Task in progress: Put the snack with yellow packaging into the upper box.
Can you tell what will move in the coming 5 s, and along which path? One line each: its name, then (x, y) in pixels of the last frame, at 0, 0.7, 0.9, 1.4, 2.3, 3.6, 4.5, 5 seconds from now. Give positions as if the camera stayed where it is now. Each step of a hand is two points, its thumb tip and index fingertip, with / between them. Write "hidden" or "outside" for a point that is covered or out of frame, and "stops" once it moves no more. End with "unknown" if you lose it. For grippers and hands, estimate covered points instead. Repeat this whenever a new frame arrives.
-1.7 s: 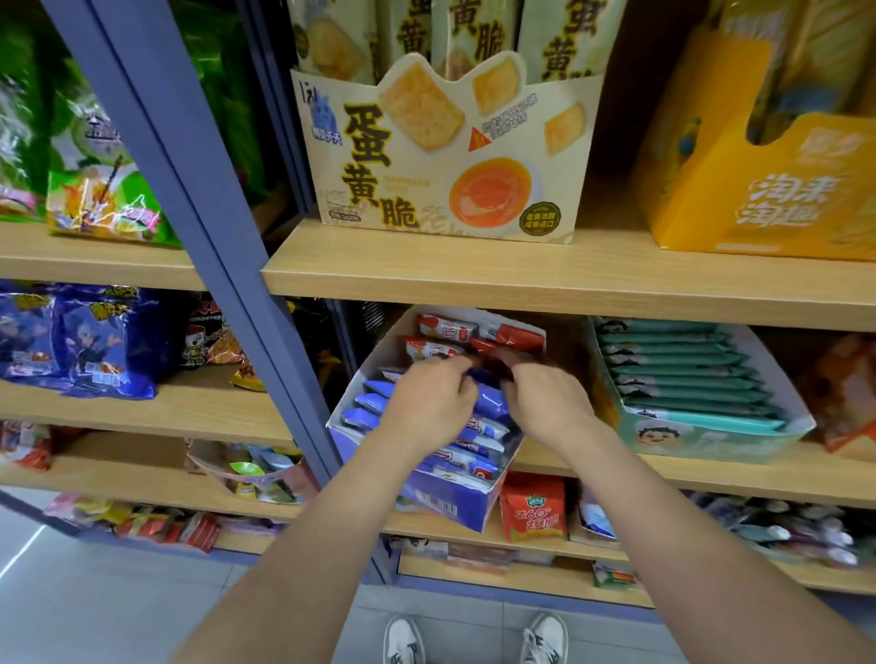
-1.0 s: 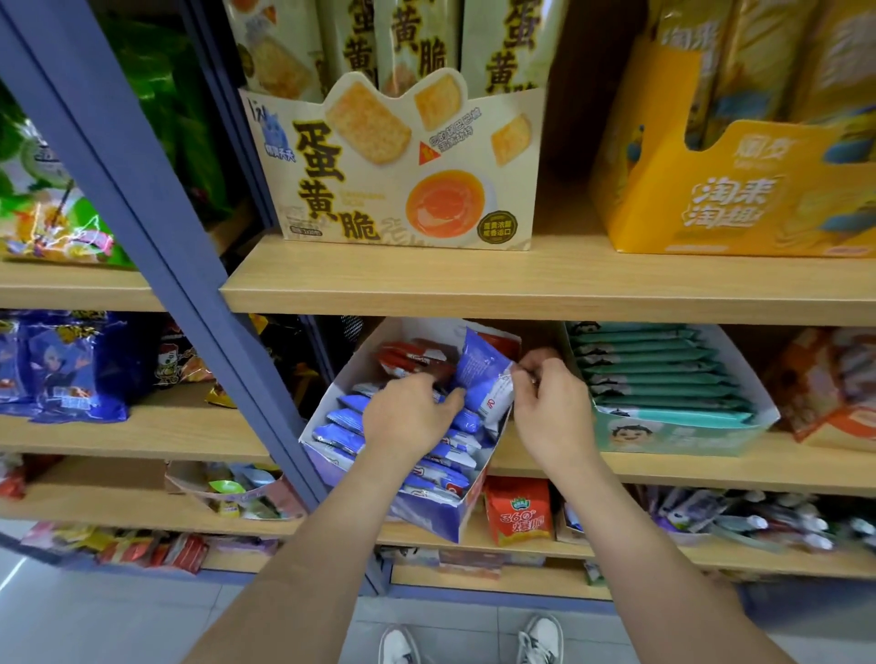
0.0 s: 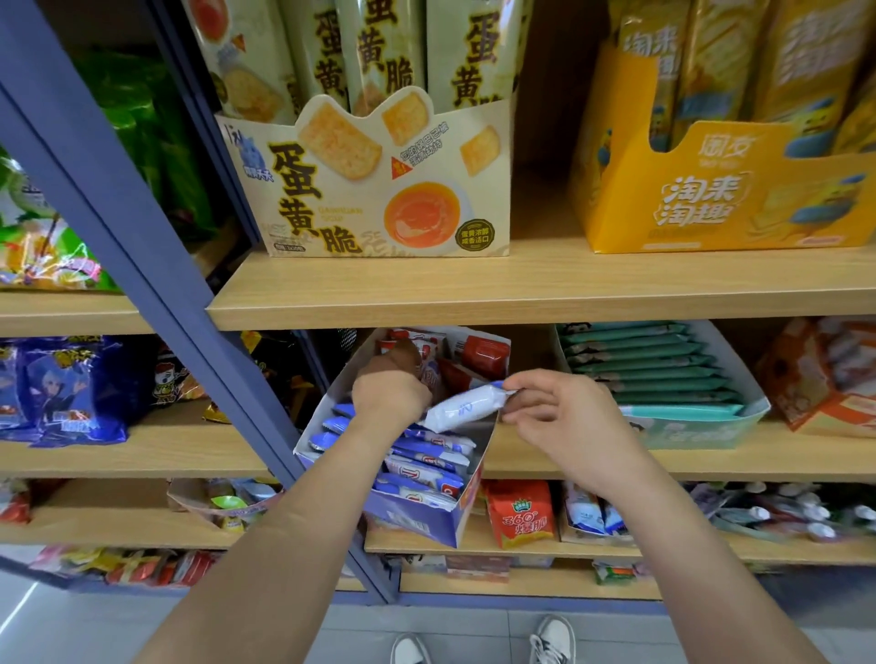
blue and white snack packet: (467, 407) (437, 402) (444, 401) (456, 404) (475, 409) stops
left hand: (419, 386)/(414, 369) (406, 380)/(441, 369) (414, 380)/(449, 375) (449, 403)/(450, 396) (484, 371)/(477, 385) (439, 364)/(433, 386) (475, 373)/(476, 355) (404, 576)/(403, 463)
right hand: (511, 418)/(493, 393) (444, 391)/(445, 381) (455, 400)/(456, 370) (463, 402)/(459, 383) (474, 442)/(484, 394) (494, 437)/(494, 389) (491, 427)/(492, 384) (469, 407)/(478, 363)

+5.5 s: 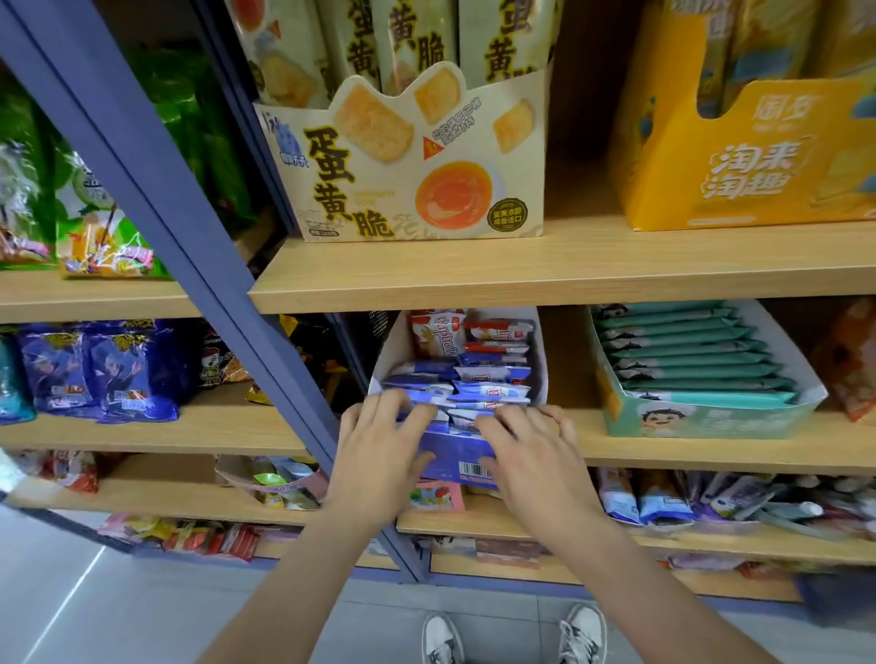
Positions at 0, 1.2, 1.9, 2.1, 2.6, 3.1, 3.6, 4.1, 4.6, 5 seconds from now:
blue cardboard snack box: (461, 404) (466, 384) stops
teal cardboard snack box: (701, 370) (685, 382) (696, 387) (713, 384) (733, 389) stops
orange cardboard snack box: (849, 359) (849, 359) (849, 359) (849, 359) outside outside outside outside outside outside
left hand: (425, 468)/(425, 417) (593, 439)/(605, 386) (673, 415)/(640, 388) (674, 443)/(668, 384) outside outside outside outside outside outside
right hand: (488, 485)/(483, 440) (641, 441)/(614, 414) (777, 450)/(764, 398) outside outside outside outside outside outside outside

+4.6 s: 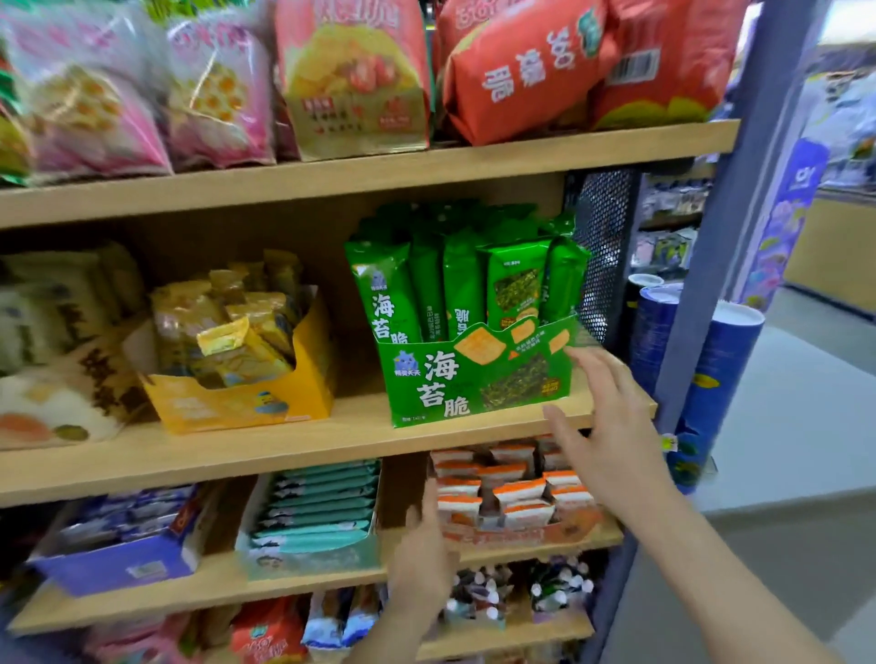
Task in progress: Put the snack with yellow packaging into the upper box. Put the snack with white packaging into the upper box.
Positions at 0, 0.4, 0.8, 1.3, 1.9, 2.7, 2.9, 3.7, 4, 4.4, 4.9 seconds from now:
yellow cardboard snack box: (239, 386) (239, 386) (268, 388) (229, 433) (190, 436) (190, 436) (190, 436) (190, 436) (190, 436) (190, 436) (208, 423)
yellow cracker packet: (242, 352) (242, 352) (242, 352) (234, 394) (275, 350) (239, 380) (231, 376) (234, 391) (245, 398) (254, 402) (282, 380)
yellow cracker packet: (184, 344) (184, 344) (184, 344) (184, 344) (185, 373) (131, 393) (150, 385) (168, 368) (178, 379) (193, 381) (219, 374)
left hand: (452, 546)/(427, 472) (420, 394)/(412, 338) (215, 377)/(219, 343) (150, 447)/(165, 442) (177, 343)/(157, 287) (129, 377)/(148, 295) (134, 374)/(122, 347) (126, 332)/(106, 356) (158, 363)/(169, 281) (115, 376)/(125, 340) (128, 377)/(110, 314)
right hand: (548, 404)/(564, 350) (449, 388)/(440, 338) (485, 356)/(490, 322) (183, 397)/(196, 293) (235, 305)/(267, 232) (182, 352)/(206, 309) (186, 345)/(188, 293) (143, 324)/(138, 294) (149, 330)/(162, 307) (168, 334)/(189, 311) (203, 332)/(209, 322)

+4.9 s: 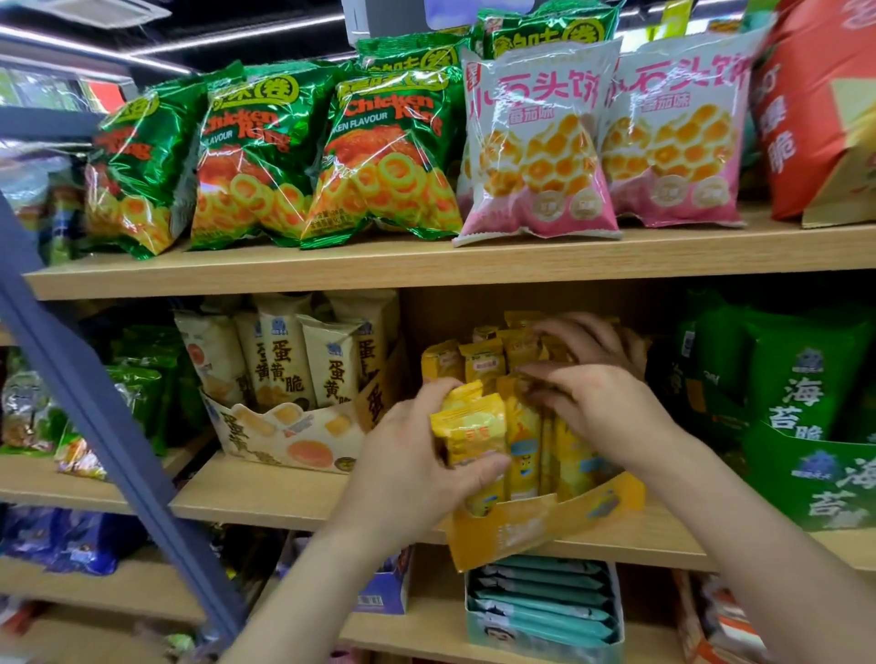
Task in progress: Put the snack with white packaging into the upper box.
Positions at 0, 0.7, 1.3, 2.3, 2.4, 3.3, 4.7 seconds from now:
yellow cardboard snack box: (541, 507) (533, 504) (545, 503) (542, 507) (548, 512) (553, 490) (562, 466)
left hand: (513, 460)/(469, 376) (509, 413)/(479, 363) (469, 363)/(475, 320) (508, 379)/(482, 409) (500, 389)/(492, 369) (490, 475)/(465, 408) (510, 466)/(499, 378)
right hand: (530, 396)/(522, 381) (535, 430)/(543, 400) (514, 422)/(509, 379) (531, 420)/(532, 384) (519, 430)/(514, 383) (592, 534)/(566, 499) (615, 478)/(602, 453)

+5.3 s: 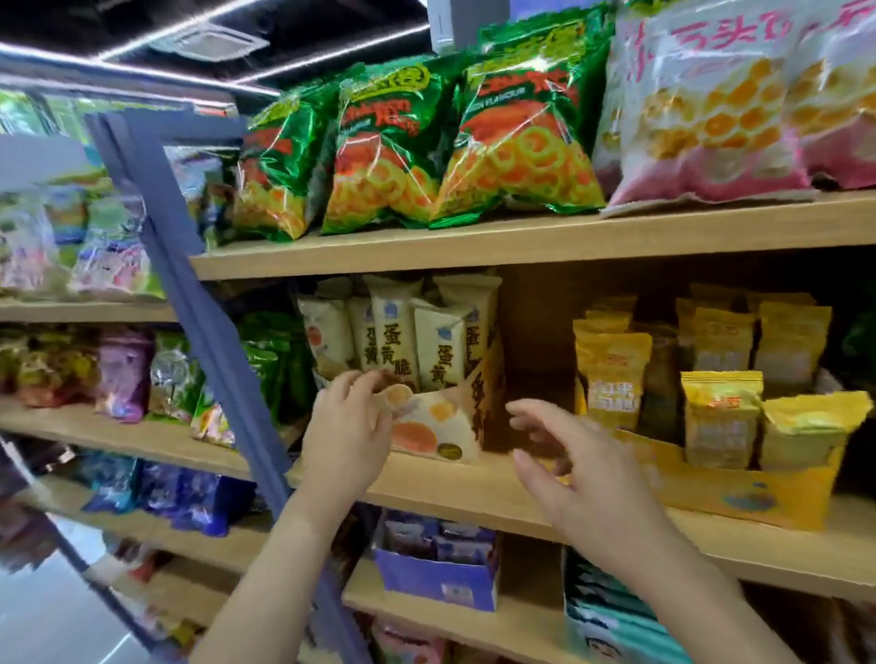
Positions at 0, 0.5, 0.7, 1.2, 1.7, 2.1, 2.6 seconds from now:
cream cardboard egg crisp box: (411, 418) (409, 458) (405, 458) (405, 473) (383, 479) (389, 476) (395, 478)
white egg crisp packet: (442, 346) (444, 379) (453, 383) (467, 386) (430, 388) (396, 390) (396, 379)
white egg crisp packet: (328, 335) (328, 335) (328, 335) (314, 393) (295, 406) (310, 406) (308, 386)
white egg crisp packet: (365, 335) (365, 335) (365, 335) (355, 390) (336, 405) (353, 407) (342, 381)
left hand: (384, 410)/(383, 376) (357, 421)/(366, 411) (321, 345)/(311, 315) (331, 370)/(351, 333) (313, 395)/(339, 359) (328, 407)/(346, 373) (321, 377)/(317, 309)
right hand: (508, 449)/(497, 394) (415, 354)/(448, 344) (442, 358)/(448, 349) (456, 358)/(455, 349) (339, 362)/(373, 296) (380, 361)/(400, 330) (392, 364)/(414, 310)

